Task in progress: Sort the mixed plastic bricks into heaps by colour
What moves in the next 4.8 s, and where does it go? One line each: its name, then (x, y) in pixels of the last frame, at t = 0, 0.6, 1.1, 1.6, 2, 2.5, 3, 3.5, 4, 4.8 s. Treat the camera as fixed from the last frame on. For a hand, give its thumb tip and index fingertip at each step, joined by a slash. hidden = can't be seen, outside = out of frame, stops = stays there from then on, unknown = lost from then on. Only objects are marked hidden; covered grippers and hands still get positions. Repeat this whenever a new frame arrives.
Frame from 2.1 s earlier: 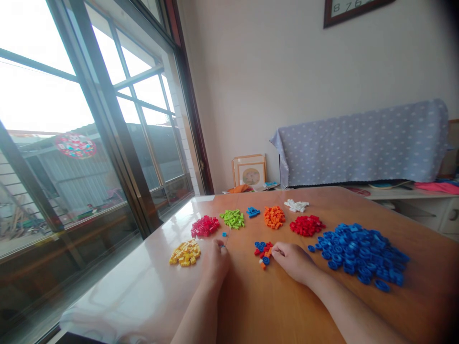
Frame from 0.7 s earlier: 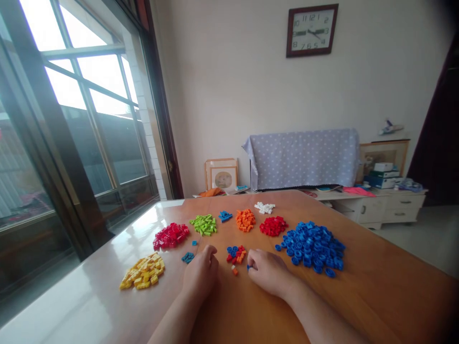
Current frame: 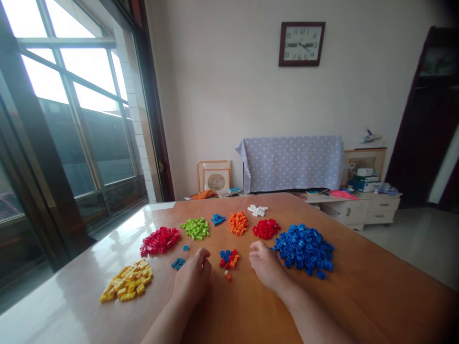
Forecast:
small red brick: hidden hidden hidden (234, 254) (234, 254) (234, 254) (233, 252) (237, 251) (249, 241) (267, 226)
left hand: (206, 261)/(208, 258) (206, 262)/(210, 260) (215, 265)/(221, 264) (217, 266)/(220, 267) (209, 267)/(215, 266) stops
right hand: (253, 256)/(249, 249) (260, 253)/(255, 246) (246, 265)/(237, 257) (247, 264)/(241, 267) (247, 263)/(241, 256) (236, 258)/(231, 255) (235, 256)/(233, 256) (239, 256)/(237, 252) (243, 256)/(241, 256) (267, 228)/(265, 224)

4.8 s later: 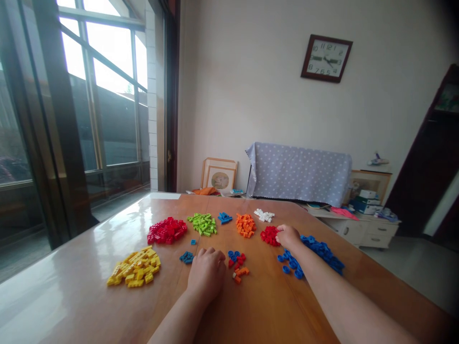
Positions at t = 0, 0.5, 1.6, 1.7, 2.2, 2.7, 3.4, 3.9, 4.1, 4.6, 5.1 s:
small red brick: (243, 257) (243, 257) (246, 255) (246, 255) (272, 231) hidden hidden hidden hidden hidden hidden
right hand: (277, 235)/(274, 230) (259, 243)/(253, 240) (251, 258)/(247, 257) (250, 257)/(247, 258) (273, 231)/(271, 233) (276, 232)/(276, 234) (246, 255)/(243, 256) (247, 258)/(247, 262) (245, 262)/(241, 259) (253, 258)/(248, 256) (251, 260)/(247, 259)

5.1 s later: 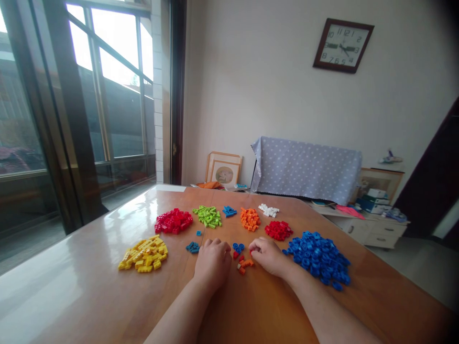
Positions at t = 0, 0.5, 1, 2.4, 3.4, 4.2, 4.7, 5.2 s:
small red brick: (252, 251) (267, 229) (280, 223) hidden hidden hidden hidden hidden
small red brick: (235, 255) (235, 255) (235, 255) (236, 256) (251, 257) (281, 226) hidden hidden
right hand: (255, 253)/(251, 251) (268, 234)/(267, 233) (280, 224)/(279, 223) (246, 260)/(243, 259) (254, 260)/(252, 257) (279, 226)/(281, 226) (278, 224)/(281, 225) (280, 222)/(282, 224)

